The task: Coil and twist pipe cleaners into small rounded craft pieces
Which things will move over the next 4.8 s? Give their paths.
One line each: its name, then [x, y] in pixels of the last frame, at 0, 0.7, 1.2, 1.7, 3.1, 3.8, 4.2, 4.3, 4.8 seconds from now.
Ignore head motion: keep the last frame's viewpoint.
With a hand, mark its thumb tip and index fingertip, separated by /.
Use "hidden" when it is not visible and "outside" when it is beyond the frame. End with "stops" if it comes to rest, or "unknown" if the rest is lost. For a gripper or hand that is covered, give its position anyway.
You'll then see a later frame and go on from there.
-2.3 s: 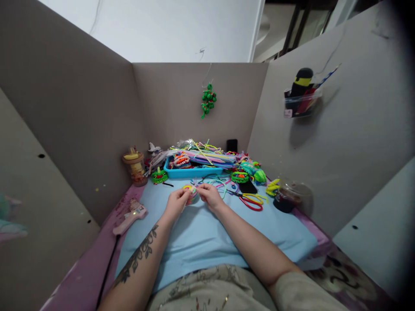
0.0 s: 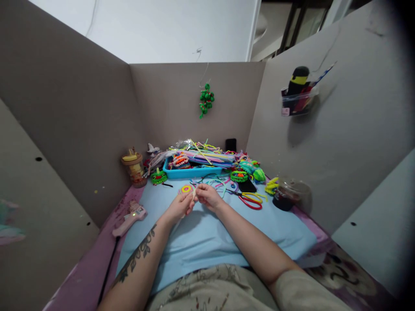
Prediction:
peach pipe cleaner: [194, 193] [193, 191] [194, 191] [195, 193] [193, 194] [172, 185] [176, 188] [179, 189] [181, 190]
thin winding rod: hidden hidden hidden hidden [201, 185] [175, 188] [179, 191] [181, 191] [183, 192]
left hand: [194, 193]/[197, 200] [194, 193]/[192, 196] [194, 193]/[194, 200] [195, 194]/[195, 204] [190, 193]/[194, 193] [177, 186]/[175, 184] [176, 185]/[176, 184] [179, 187]/[178, 186] [183, 189]/[181, 187]
right hand: [195, 190]/[197, 193] [193, 190]/[195, 192] [195, 190]/[197, 192] [195, 192]/[197, 194] [201, 184]/[200, 183] [184, 199]/[184, 199] [187, 196]/[186, 199] [187, 196]/[187, 203] [186, 198]/[187, 205]

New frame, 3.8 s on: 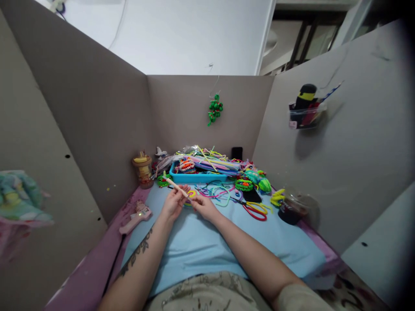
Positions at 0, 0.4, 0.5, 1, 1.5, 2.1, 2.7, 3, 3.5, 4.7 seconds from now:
peach pipe cleaner: [178, 188] [182, 191] [185, 193] [187, 193] [187, 193] [185, 192] [189, 195] [189, 195] [186, 190] [181, 189]
thin winding rod: [182, 191] [185, 194] [187, 195] [189, 196] [189, 195] [187, 195] [192, 203] [193, 203] [189, 194] [186, 195]
left hand: [184, 189]/[182, 187] [183, 188]/[182, 188] [185, 190]/[184, 189] [189, 193]/[187, 191] [188, 191]/[185, 189] [189, 192]/[186, 191] [189, 193]/[192, 191] [191, 194]/[195, 193] [191, 193]/[192, 193] [184, 189]/[184, 192]

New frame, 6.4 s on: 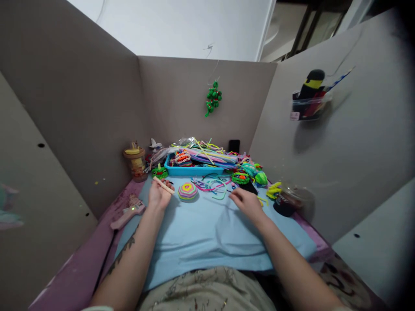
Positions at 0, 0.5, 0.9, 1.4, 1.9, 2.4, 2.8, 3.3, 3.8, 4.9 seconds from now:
peach pipe cleaner: [163, 185] [190, 192] stops
left hand: [157, 180]/[162, 181] [186, 192]/[188, 186] [188, 193]/[189, 189] [191, 194]/[191, 191] [191, 194]/[192, 191] [189, 193]/[189, 194] [191, 193]/[190, 190] [188, 192]/[189, 190] [190, 193]/[190, 190] [190, 196]/[192, 191]
right hand: [230, 196]/[230, 198] [193, 193]/[191, 183] [198, 192]/[195, 190] [195, 193]/[193, 191] stops

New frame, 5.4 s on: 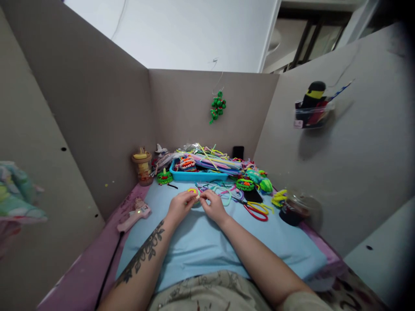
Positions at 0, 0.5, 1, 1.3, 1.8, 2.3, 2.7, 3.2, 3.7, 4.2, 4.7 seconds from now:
left hand: [197, 199]/[199, 197] [192, 197]/[194, 195] [190, 197]/[191, 193] [192, 198]/[194, 195] [193, 198]/[194, 195] [192, 198]/[193, 196] [193, 198]/[193, 196] [197, 200]/[195, 199] stops

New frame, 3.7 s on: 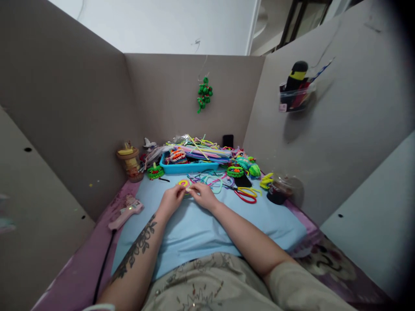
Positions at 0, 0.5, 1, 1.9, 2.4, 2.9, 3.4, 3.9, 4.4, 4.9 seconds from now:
left hand: [185, 191]/[186, 192] [186, 191]/[187, 189] [188, 191]/[188, 190] [189, 191]/[188, 192] [189, 193]/[187, 192] [180, 185]/[180, 184] [179, 186]/[178, 187] [186, 189]/[183, 183] [186, 190]/[188, 187] [186, 193]/[189, 188]
right hand: [188, 191]/[187, 192] [189, 191]/[188, 192] [189, 191]/[188, 191] [189, 192]/[186, 192] [188, 193]/[186, 192] [191, 188]/[190, 188] [192, 185]/[193, 187] [193, 185]/[188, 182] [193, 187]/[190, 186] [193, 189]/[188, 189]

